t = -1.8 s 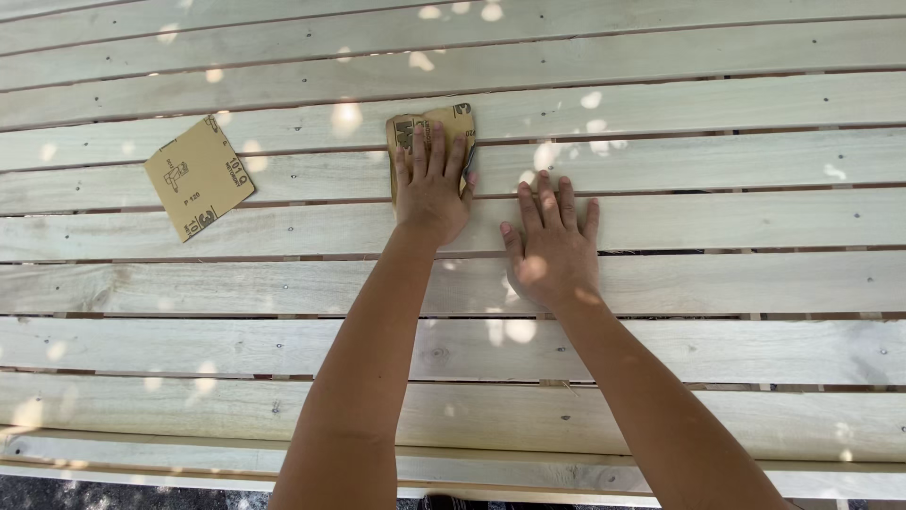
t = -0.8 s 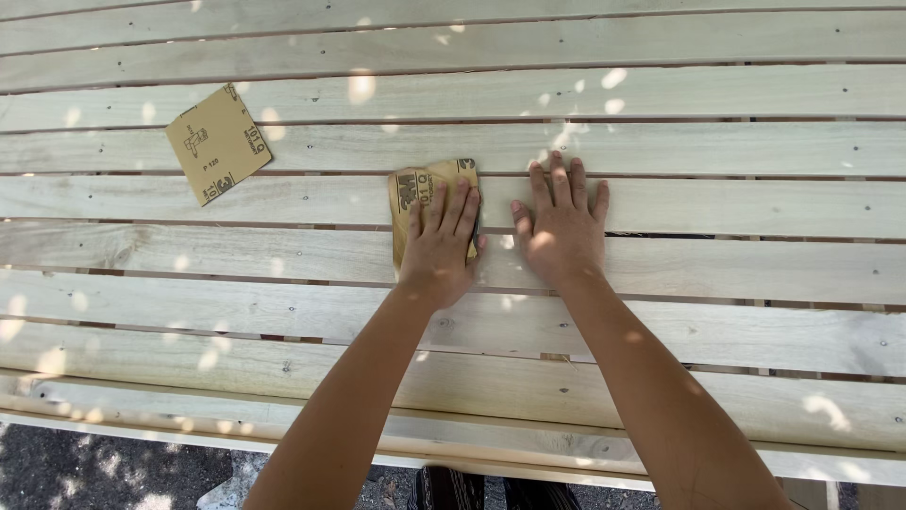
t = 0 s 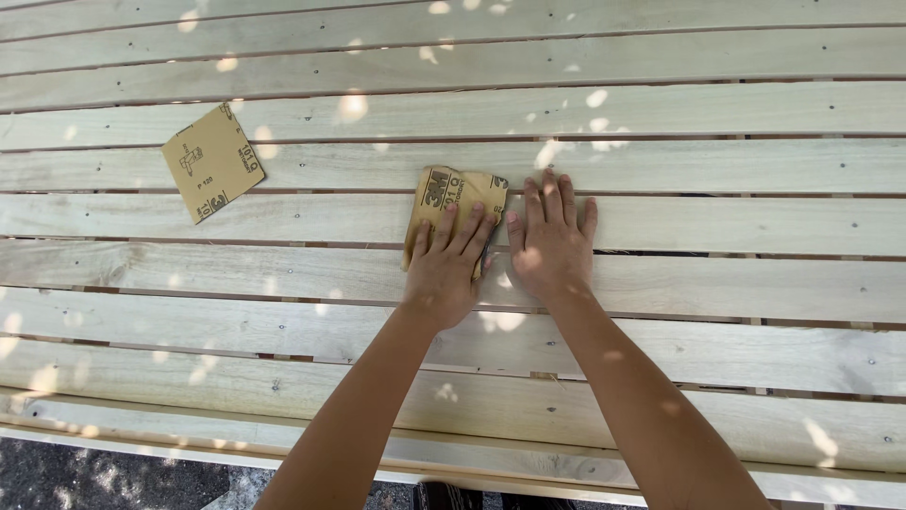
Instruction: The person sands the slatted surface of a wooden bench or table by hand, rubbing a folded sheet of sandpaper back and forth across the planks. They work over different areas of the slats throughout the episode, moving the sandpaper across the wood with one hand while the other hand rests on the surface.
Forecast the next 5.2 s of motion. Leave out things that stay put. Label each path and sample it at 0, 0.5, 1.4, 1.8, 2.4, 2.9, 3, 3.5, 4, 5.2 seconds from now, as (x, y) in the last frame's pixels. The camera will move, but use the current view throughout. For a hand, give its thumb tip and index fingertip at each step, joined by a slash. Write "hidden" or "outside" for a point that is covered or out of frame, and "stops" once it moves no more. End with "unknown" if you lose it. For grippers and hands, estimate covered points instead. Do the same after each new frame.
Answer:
folded tan sandpaper sheet: (454, 220) (467, 173) (501, 283) (502, 208) (497, 262) (502, 278) (505, 260) (503, 239) (511, 212) (552, 302)
left hand: (490, 259)/(492, 212) (507, 185)/(505, 154) (399, 254)/(384, 213) (414, 239)/(404, 198) (427, 220)/(421, 179) (427, 219)/(423, 179) (427, 218)/(422, 179) (428, 219)/(424, 180) (425, 217)/(420, 177) (421, 226)/(406, 186)
right hand: (513, 215)/(533, 182) (518, 215)/(535, 177) (484, 324)/(472, 262) (447, 215)/(472, 166) (436, 274)/(453, 218) (436, 276)/(455, 229) (442, 262)/(463, 216) (440, 235)/(464, 190) (453, 215)/(480, 173) (489, 304)/(507, 252)

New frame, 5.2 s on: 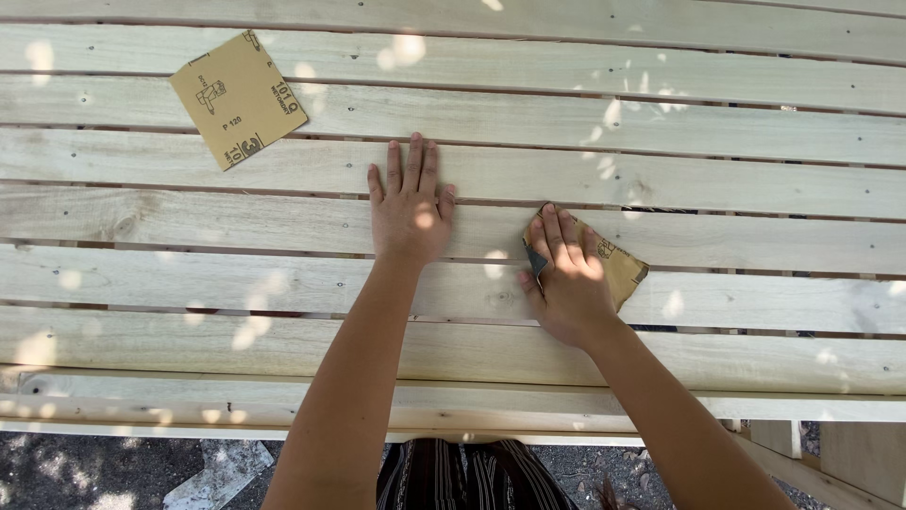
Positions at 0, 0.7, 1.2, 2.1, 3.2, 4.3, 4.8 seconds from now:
folded tan sandpaper sheet: (582, 264) (557, 207) (533, 216) (531, 273) (530, 276) (538, 244) (546, 185)
right hand: (519, 266)/(536, 215) (495, 208)/(513, 160) (468, 216)/(487, 167) (470, 288)/(481, 234) (467, 286)/(476, 233) (471, 247)/(490, 195) (486, 186)/(508, 136)

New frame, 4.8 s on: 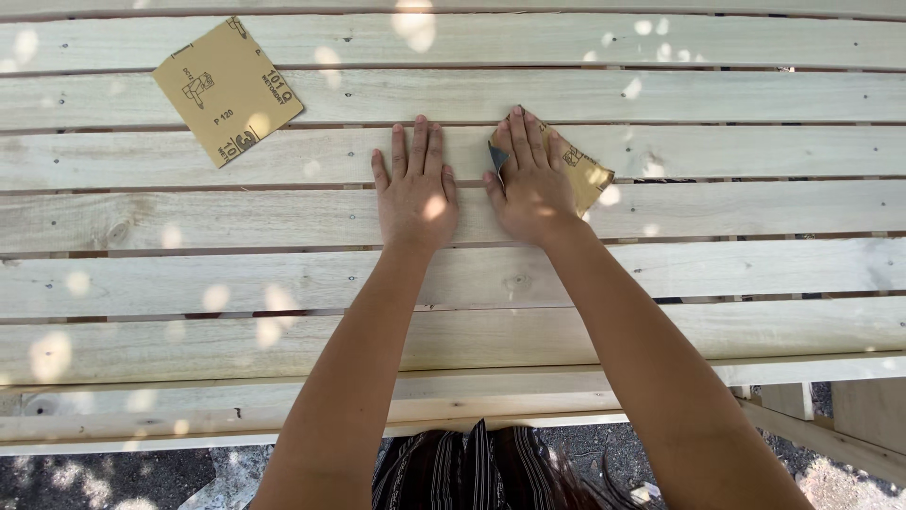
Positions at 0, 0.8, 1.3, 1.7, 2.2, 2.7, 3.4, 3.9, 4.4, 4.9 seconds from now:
folded tan sandpaper sheet: (549, 166) (602, 248) (605, 231) (578, 121) (586, 143) (583, 215) (558, 169) (523, 219) (501, 257) (469, 226)
left hand: (445, 168)/(434, 125) (510, 198)/(486, 148) (498, 185)/(477, 139) (491, 182)/(470, 137) (487, 182)/(467, 137) (483, 179)/(457, 135) (483, 171)/(456, 130) (390, 189)/(368, 144) (389, 180)/(378, 134) (365, 165)/(351, 124)
right hand: (488, 171)/(508, 118) (539, 254)/(548, 203) (542, 245)/(553, 191) (517, 127)/(528, 80) (519, 145)/(534, 97) (525, 241)/(527, 187) (491, 173)/(503, 123) (454, 225)/(454, 178) (438, 264)/(454, 214) (399, 233)/(421, 179)

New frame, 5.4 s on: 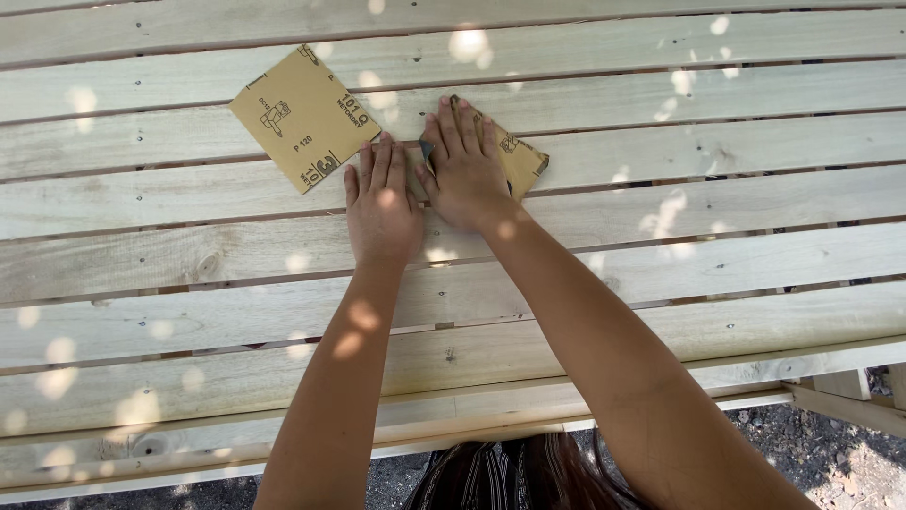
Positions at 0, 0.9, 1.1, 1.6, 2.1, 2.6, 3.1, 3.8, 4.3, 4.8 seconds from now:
folded tan sandpaper sheet: (483, 154) (503, 245) (476, 128) (506, 200) (516, 279) (489, 183) (469, 116) (481, 131) (500, 149) (509, 244)
left hand: (409, 188)/(396, 143) (410, 188)/(402, 144) (411, 184)/(403, 139) (418, 194)/(405, 148) (411, 187)/(403, 141) (410, 184)/(400, 139) (402, 191)/(396, 142) (416, 188)/(408, 143) (478, 201)/(487, 187) (405, 203)/(394, 162)
right hand: (413, 161)/(429, 106) (446, 264)/(449, 208) (411, 136)/(427, 84) (439, 221)/(447, 167) (456, 298)/(458, 241) (423, 202)/(431, 146) (397, 120)/(411, 69) (416, 182)/(430, 117) (494, 215)/(506, 182) (462, 285)/(458, 236)

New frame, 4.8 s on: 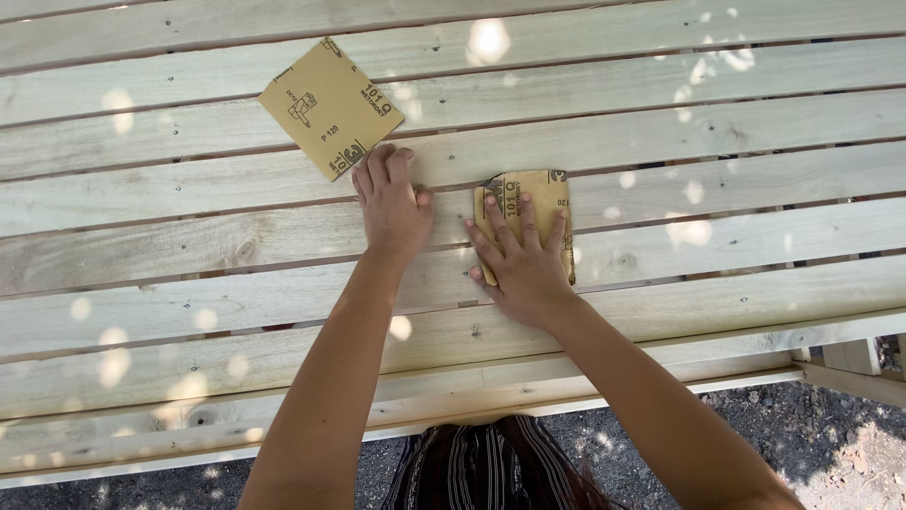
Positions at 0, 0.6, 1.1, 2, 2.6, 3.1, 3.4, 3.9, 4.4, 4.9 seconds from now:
folded tan sandpaper sheet: (524, 228) (508, 223) (501, 176) (516, 219) (505, 190) (495, 147) (521, 240) (514, 209) (487, 85) (508, 157)
left hand: (422, 191)/(411, 151) (440, 173)/(422, 128) (436, 162)/(415, 120) (436, 166)/(418, 120) (434, 162)/(417, 117) (438, 160)/(425, 119) (436, 165)/(421, 122) (436, 161)/(421, 119) (436, 166)/(424, 122) (443, 163)/(431, 118)
right hand: (479, 268)/(474, 221) (465, 260)/(461, 214) (454, 208)/(454, 152) (465, 251)/(465, 200) (472, 248)/(469, 202) (449, 178)/(458, 122) (474, 280)/(473, 228) (468, 245)/(469, 191) (436, 105)/(444, 54) (458, 185)/(460, 136)

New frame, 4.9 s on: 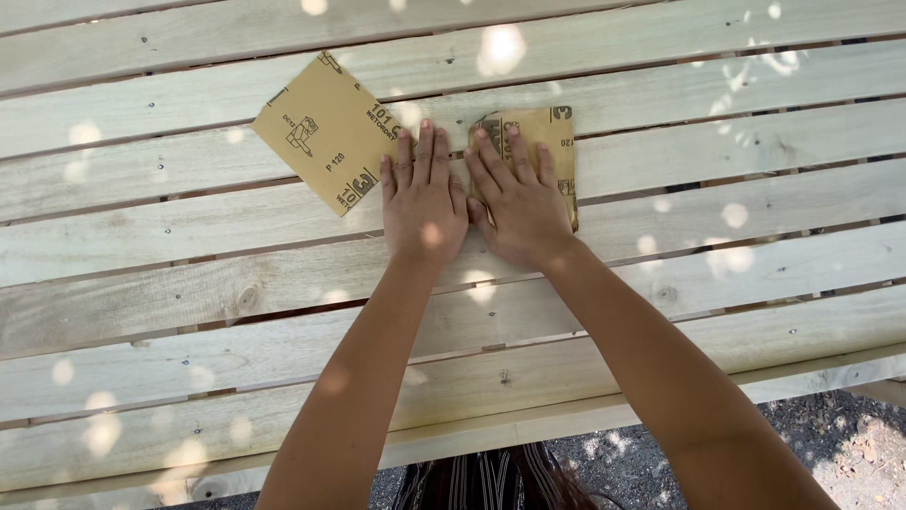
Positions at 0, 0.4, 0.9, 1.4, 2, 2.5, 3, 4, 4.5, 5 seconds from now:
folded tan sandpaper sheet: (524, 170) (510, 115) (513, 64) (535, 217) (530, 205) (519, 86) (507, 118) (517, 128) (518, 72) (556, 211)
right hand: (471, 201)/(472, 148) (464, 159)/(469, 104) (456, 84)/(461, 30) (482, 252)/(484, 197) (485, 252)/(486, 196) (461, 113)/(473, 55) (461, 170)/(457, 111) (463, 162)/(465, 106) (458, 96)/(470, 45) (505, 250)/(504, 195)

